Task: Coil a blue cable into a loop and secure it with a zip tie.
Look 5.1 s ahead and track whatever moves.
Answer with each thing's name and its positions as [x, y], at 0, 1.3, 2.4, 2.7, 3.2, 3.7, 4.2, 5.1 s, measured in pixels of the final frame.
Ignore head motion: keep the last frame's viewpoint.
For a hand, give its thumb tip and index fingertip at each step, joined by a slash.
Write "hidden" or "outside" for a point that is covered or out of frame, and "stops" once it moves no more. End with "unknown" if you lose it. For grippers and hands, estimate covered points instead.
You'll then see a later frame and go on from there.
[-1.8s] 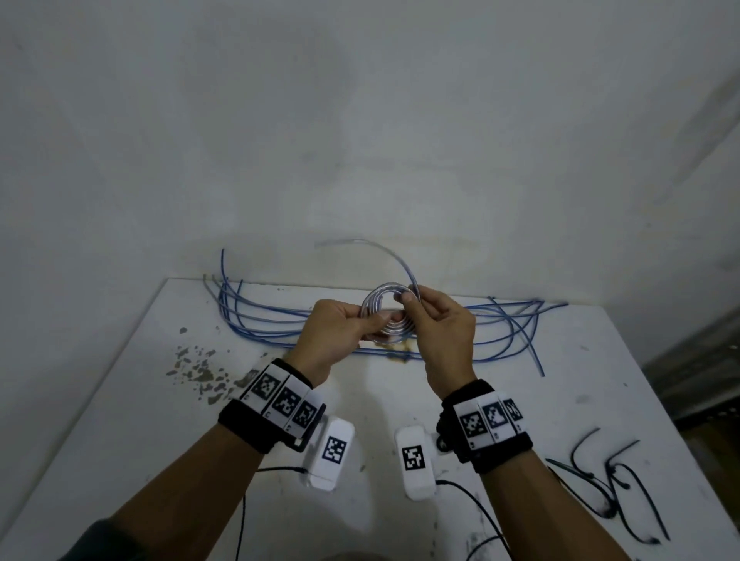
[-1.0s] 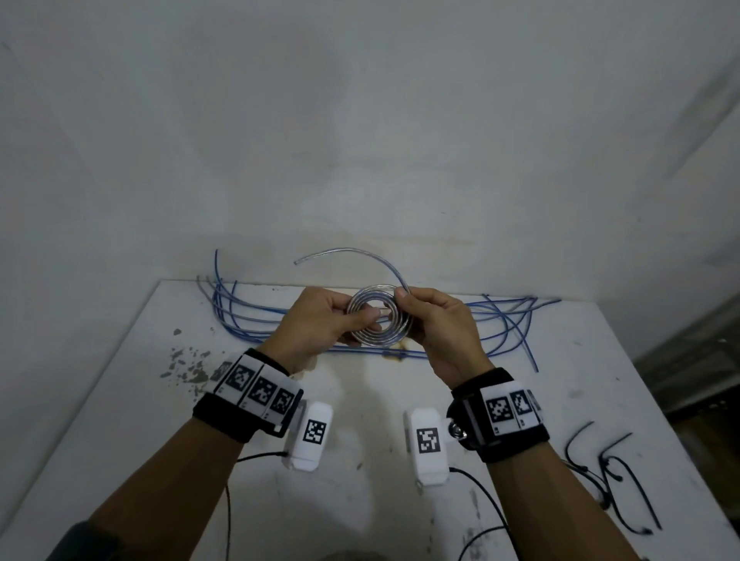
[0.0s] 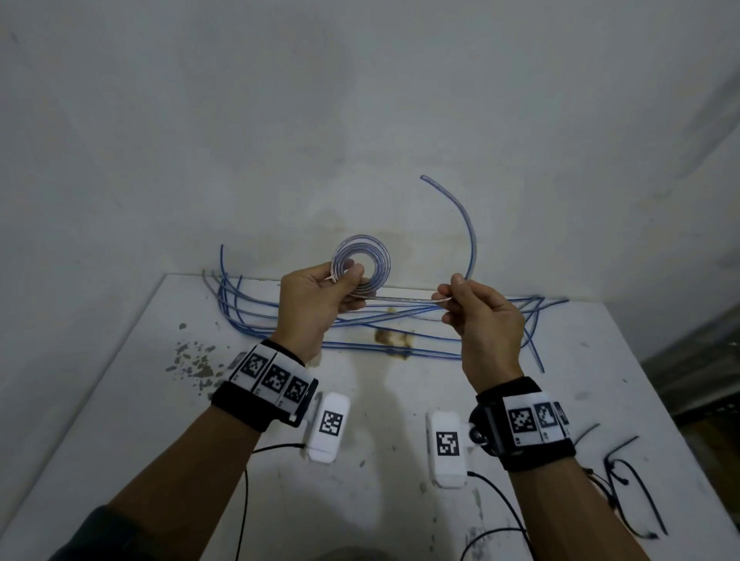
first blue cable: [363, 266] [385, 311] [399, 296] [412, 279] [408, 274] [389, 269] [391, 261] [370, 299]
left hand: [358, 268]/[360, 268] [392, 328]/[389, 319] [381, 270]/[371, 263] [373, 269]/[381, 273] [403, 286]/[411, 284] [376, 276]/[382, 273] [379, 272]/[386, 269] [363, 306]/[366, 313]
right hand: [458, 279]/[451, 282] [376, 280]/[376, 287] [410, 267]/[411, 264] [422, 250]/[425, 245] [429, 250]/[433, 248] [405, 268]/[413, 245] [417, 282]/[425, 274] [379, 308]/[381, 315]

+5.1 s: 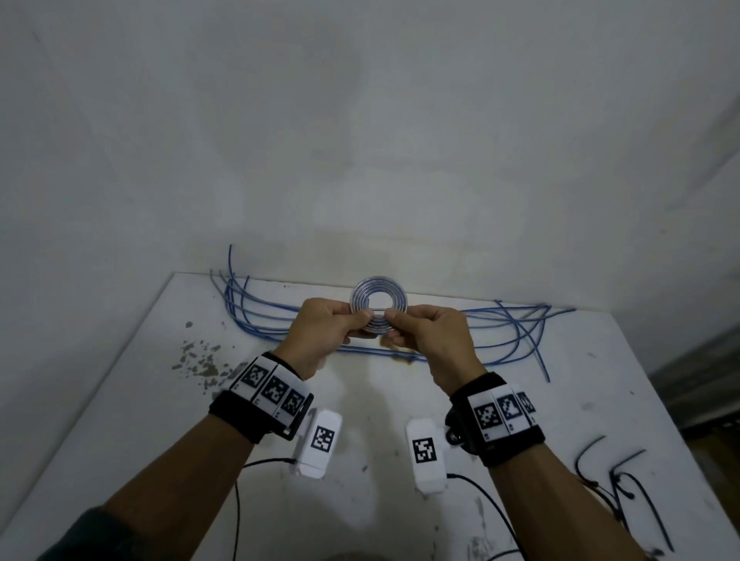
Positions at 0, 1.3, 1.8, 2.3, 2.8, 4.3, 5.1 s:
first blue cable: [378, 303] [412, 380] [461, 419] [468, 442] [467, 456] [510, 467] [507, 491]
left hand: [371, 310]/[374, 317] [407, 377]/[409, 370] [462, 408]/[470, 407] [468, 423]/[470, 428] [465, 437]/[465, 440] [511, 451]/[513, 439] [517, 486]/[516, 474]
right hand: [387, 312]/[389, 319] [415, 371]/[406, 371] [484, 407]/[469, 423] [484, 433]/[472, 430] [484, 434]/[478, 415] [530, 445]/[525, 446] [516, 485]/[514, 493]

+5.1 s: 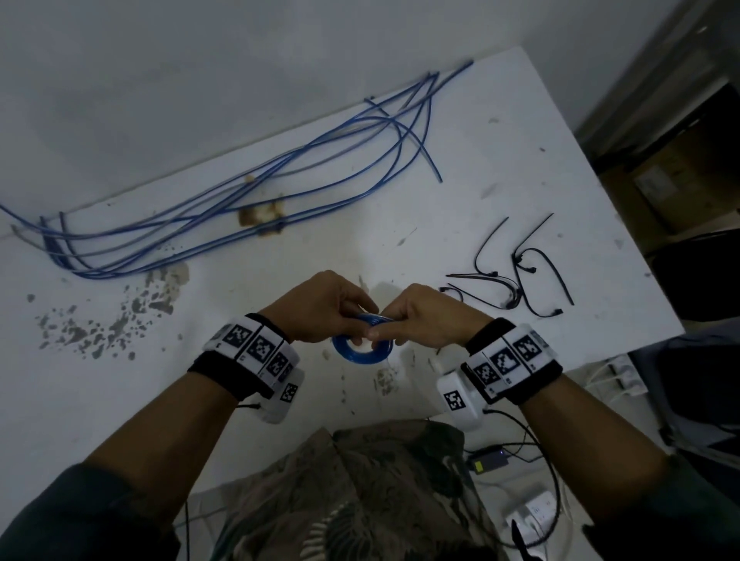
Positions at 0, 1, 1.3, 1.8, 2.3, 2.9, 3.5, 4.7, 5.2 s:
first blue cable: [363, 341] [368, 287] [368, 305] [378, 285] [383, 307] [354, 311] [307, 328] [211, 331] [210, 313]
black zip tie: [457, 293] [457, 293] [457, 293] [455, 309] [452, 325] [405, 312] [297, 308] [198, 326] [191, 316]
left hand: [373, 332]/[377, 317] [369, 268]/[374, 259] [362, 288]/[368, 284] [365, 246]/[379, 252] [377, 269]/[386, 280] [341, 274]/[352, 283] [288, 280]/[302, 298] [185, 298]/[200, 323] [182, 281]/[204, 295]
right hand: [368, 334]/[371, 340] [390, 276]/[387, 249] [383, 293]/[372, 275] [384, 265]/[372, 257] [457, 316]/[441, 306] [429, 313]/[430, 317] [320, 328]/[307, 313] [192, 343]/[218, 329] [243, 358]/[224, 357]

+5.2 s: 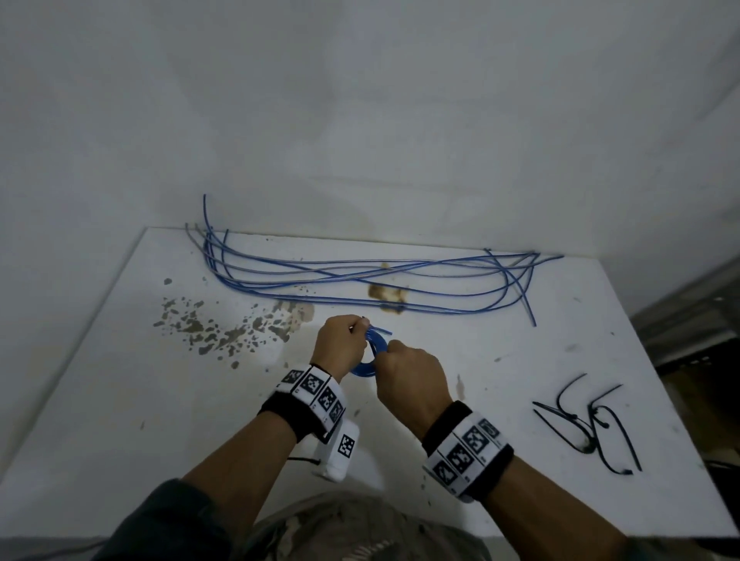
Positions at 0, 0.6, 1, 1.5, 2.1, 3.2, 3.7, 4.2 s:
first blue cable: [370, 353] [361, 350] [367, 347] [378, 341] [372, 343] [359, 357] [363, 354] [362, 340]
black zip tie: [372, 348] [363, 330] [379, 316] [389, 317] [382, 324] [378, 315] [385, 302] [381, 297]
left hand: [363, 319]/[370, 337] [355, 322]/[366, 335] [365, 317]/[376, 322] [381, 314]/[388, 322] [370, 322]/[369, 338] [363, 316]/[375, 327] [364, 319]/[380, 320] [353, 322]/[361, 322]
right hand: [394, 400]/[391, 391] [382, 385]/[379, 379] [392, 331]/[383, 313] [403, 311]/[395, 306] [391, 314]/[389, 316] [398, 279]/[399, 294] [379, 305]/[372, 317] [379, 292]/[374, 302]

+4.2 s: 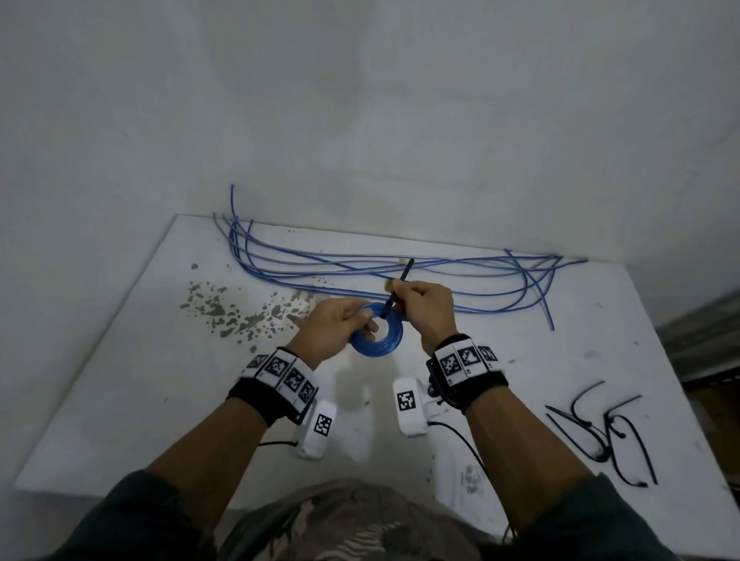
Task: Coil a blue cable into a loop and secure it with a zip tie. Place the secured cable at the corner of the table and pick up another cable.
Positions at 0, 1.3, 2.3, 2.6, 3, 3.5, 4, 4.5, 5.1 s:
first blue cable: [376, 330] [198, 271] [183, 231] stops
black zip tie: [397, 289] [198, 279] hidden hidden [178, 238] stops
second blue cable: [387, 268] [387, 268] [387, 268] [387, 268] [387, 268] [310, 253] [354, 209] [379, 229] [386, 260]
left hand: [368, 312]/[375, 313] [208, 282]/[205, 278] [173, 237]/[179, 238] [182, 229]/[164, 224] [227, 240]/[236, 230] [214, 197]/[222, 202] [284, 216]/[280, 233] [359, 159]/[370, 149] [382, 256]/[369, 273]
right hand: [395, 285]/[389, 295] [212, 291]/[204, 297] [234, 294]/[234, 307] [243, 294]/[243, 307] [252, 271]/[252, 284] [281, 241]/[294, 231] [340, 190]/[337, 195] [382, 242]/[369, 244] [391, 250]/[399, 266]

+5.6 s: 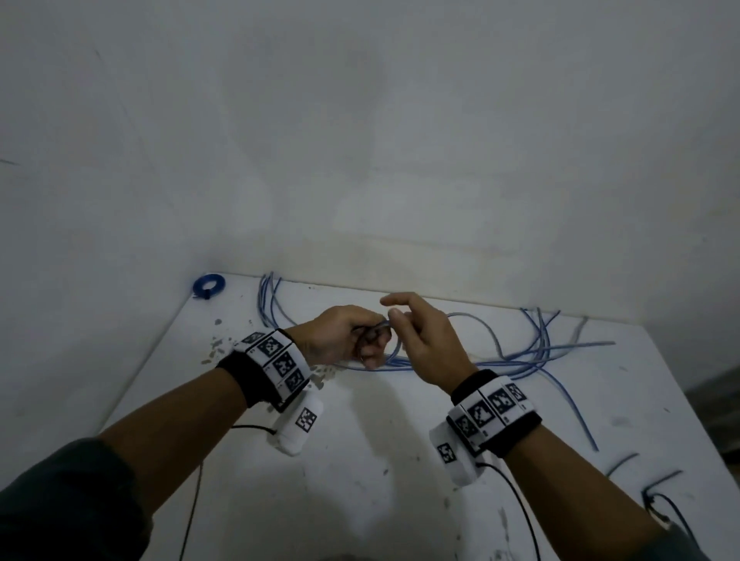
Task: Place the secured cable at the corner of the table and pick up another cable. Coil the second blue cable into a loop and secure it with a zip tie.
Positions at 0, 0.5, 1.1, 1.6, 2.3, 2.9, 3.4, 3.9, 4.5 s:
second blue cable: [388, 331] [404, 322] [370, 354] [373, 339] [405, 338] [397, 302] [392, 315] stops
left hand: [385, 321]/[385, 344] [373, 328]/[387, 336] [373, 307]/[368, 313] [374, 294]/[375, 295] [381, 336]/[391, 341] [375, 287]/[392, 306] [380, 316]/[384, 318] [377, 311]/[381, 313] [372, 313]/[380, 307]
right hand: [393, 309]/[384, 307] [414, 279]/[428, 306] [368, 380]/[379, 382] [375, 358]/[381, 356] [424, 327]/[418, 334] [394, 304]/[395, 312] [402, 303]/[398, 303] [401, 310]/[398, 312] [392, 304]/[385, 303]

